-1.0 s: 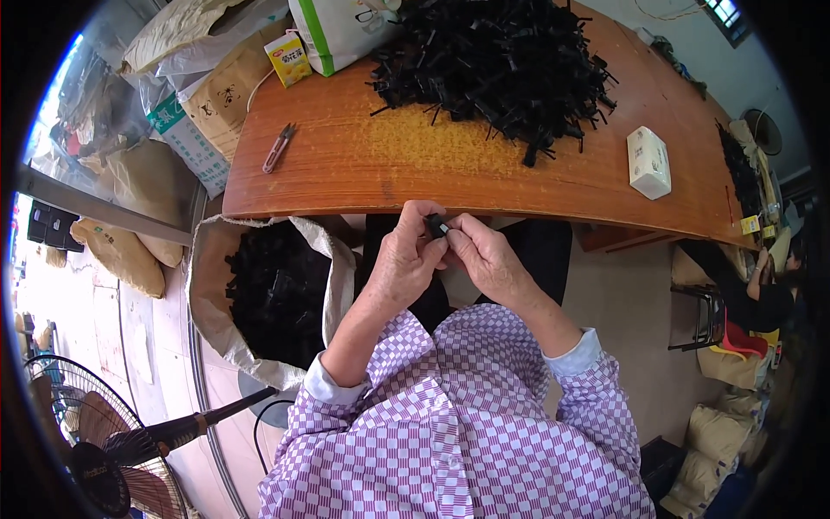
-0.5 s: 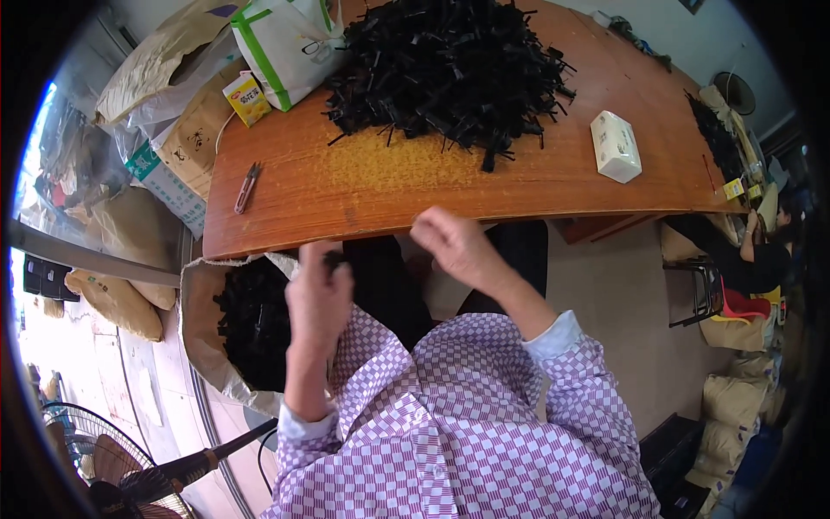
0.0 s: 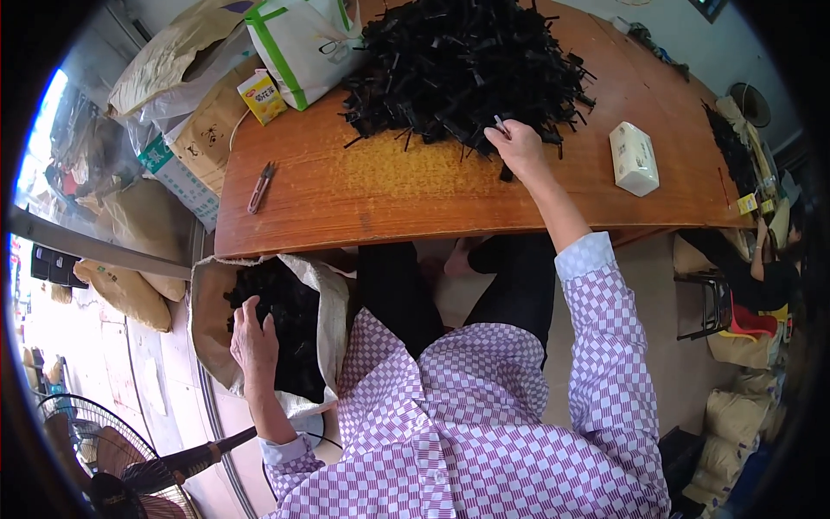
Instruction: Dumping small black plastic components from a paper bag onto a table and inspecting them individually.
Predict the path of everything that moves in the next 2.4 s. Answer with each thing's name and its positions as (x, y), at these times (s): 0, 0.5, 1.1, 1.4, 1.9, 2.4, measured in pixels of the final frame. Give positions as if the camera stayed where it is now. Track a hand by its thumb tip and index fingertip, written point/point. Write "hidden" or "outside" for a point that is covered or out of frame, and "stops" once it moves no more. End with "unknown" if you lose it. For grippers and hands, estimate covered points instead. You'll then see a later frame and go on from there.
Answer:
small black plastic component: hidden (471, 215) (468, 214) (447, 203) (413, 211) (393, 230)
small slim metal tool: (501, 125) (433, 138) (466, 208) (455, 179) (426, 195) (402, 232)
left hand: (266, 321)/(253, 299) (417, 220)/(408, 194) (421, 216)/(418, 199) (453, 243)/(439, 195) (421, 230)/(412, 206) (401, 247)/(392, 221)
right hand: (489, 128)/(501, 138) (432, 146)/(437, 149) (469, 226)/(473, 208) (443, 194)/(445, 199) (422, 201)/(419, 211) (408, 232)/(396, 228)

